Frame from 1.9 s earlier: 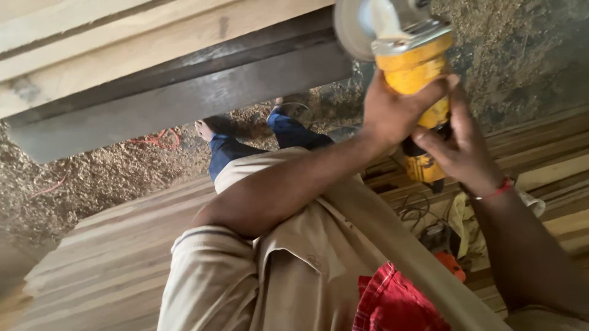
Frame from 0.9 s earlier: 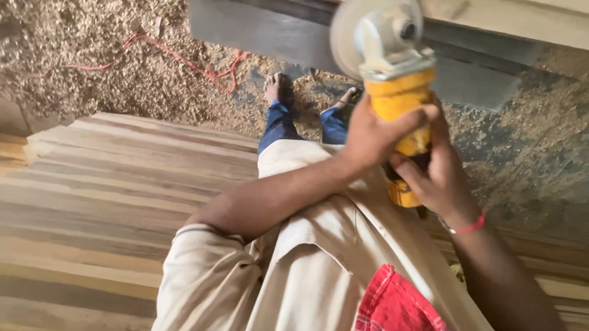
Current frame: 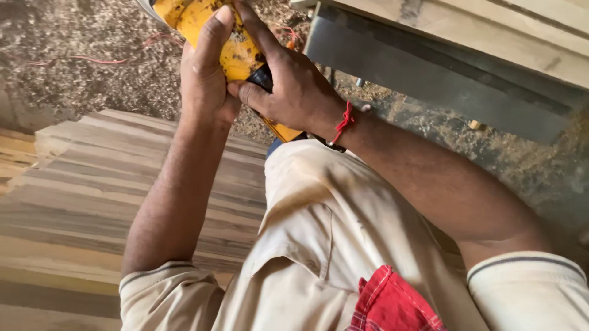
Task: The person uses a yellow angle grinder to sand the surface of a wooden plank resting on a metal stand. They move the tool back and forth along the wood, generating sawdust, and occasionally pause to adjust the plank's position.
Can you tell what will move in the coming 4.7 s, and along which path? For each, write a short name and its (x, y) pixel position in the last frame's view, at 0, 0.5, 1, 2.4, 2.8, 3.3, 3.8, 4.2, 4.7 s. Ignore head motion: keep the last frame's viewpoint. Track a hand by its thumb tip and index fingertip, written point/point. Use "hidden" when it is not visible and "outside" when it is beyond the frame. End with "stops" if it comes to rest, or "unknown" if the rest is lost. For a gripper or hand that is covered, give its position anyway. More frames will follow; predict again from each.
yellow angle grinder: (207, 23) (445, 112) outside (485, 137) outside outside (357, 110) (169, 71) (249, 79)
left hand: (221, 21)/(229, 8) (483, 138)/(469, 118) outside (518, 165)/(508, 148) outside outside (387, 131)/(379, 106) (200, 87)/(207, 71) (280, 101)/(280, 82)
right hand: (236, 92)/outside (435, 179)/(474, 123) outside (474, 201)/(516, 151) outside outside (361, 175)/(379, 119) (220, 143)/(222, 64) (273, 159)/(290, 77)

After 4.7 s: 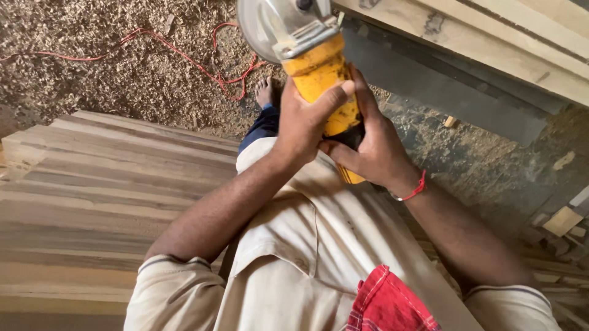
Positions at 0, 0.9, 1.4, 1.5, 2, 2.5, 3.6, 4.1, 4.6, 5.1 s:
yellow angle grinder: (316, 64) (265, 55) (399, 97) (430, 107) (529, 147) outside (560, 162) (389, 90) (346, 68) (540, 161)
left hand: (347, 88)/(344, 70) (296, 76)/(295, 57) (423, 123)/(417, 102) (453, 135)/(448, 115) (551, 174)/(535, 149) outside (585, 192)/(566, 163) (416, 115)/(407, 93) (375, 94)/(368, 76) (558, 190)/(543, 163)
right hand: (324, 145)/(355, 66) (287, 141)/(312, 51) (383, 168)/(433, 102) (408, 175)/(463, 114) (497, 200)/(560, 157) (566, 223)/outside (527, 213)/(574, 175) (389, 163)/(428, 89) (357, 150)/(393, 67) (504, 212)/(558, 173)

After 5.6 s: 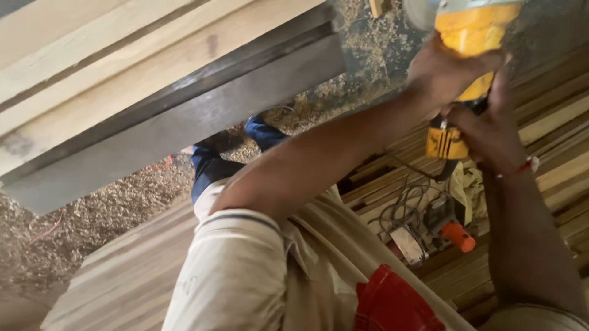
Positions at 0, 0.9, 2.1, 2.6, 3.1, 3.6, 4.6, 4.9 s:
yellow angle grinder: (471, 35) (120, 174) (98, 172) (281, 110) (421, 68) (487, 43) (76, 185) outside
left hand: (502, 64)/(472, 40) (155, 189)/(153, 166) (130, 186)/(131, 162) (310, 135)/(301, 107) (452, 91)/(429, 65) (517, 68)/(484, 44) (102, 196)/(100, 173) outside
right hand: (445, 112)/(478, 54) (191, 226)/(161, 158) (145, 224)/(114, 171) (294, 173)/(302, 112) (414, 125)/(435, 75) (481, 95)/(497, 56) (132, 227)/(98, 167) (35, 266)/outside

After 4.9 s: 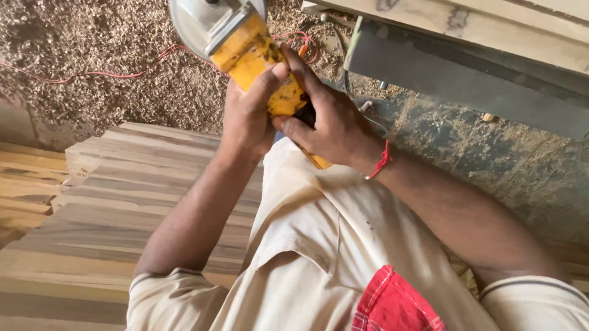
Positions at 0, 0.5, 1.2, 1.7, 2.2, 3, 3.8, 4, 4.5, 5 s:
yellow angle grinder: (246, 52) (329, 75) (348, 89) (290, 76) (467, 111) outside outside (455, 156) (308, 310) outside
long pale grooved wooden plank: (506, 26) (506, 26) (506, 26) (506, 26) (506, 26) (506, 26) (506, 26) (506, 26) (359, 80) (269, 163)
left hand: (281, 73)/(281, 55) (363, 100)/(358, 79) (377, 113)/(368, 88) (322, 97)/(317, 75) (495, 139)/(484, 112) outside outside (511, 192)/(485, 127) (337, 310)/(312, 277) outside/(267, 311)
right hand: (282, 125)/(293, 44) (345, 149)/(366, 78) (348, 159)/(372, 94) (309, 149)/(333, 67) (445, 174)/(499, 117) outside outside outside (499, 137)/(516, 110) (384, 203)/(378, 191)

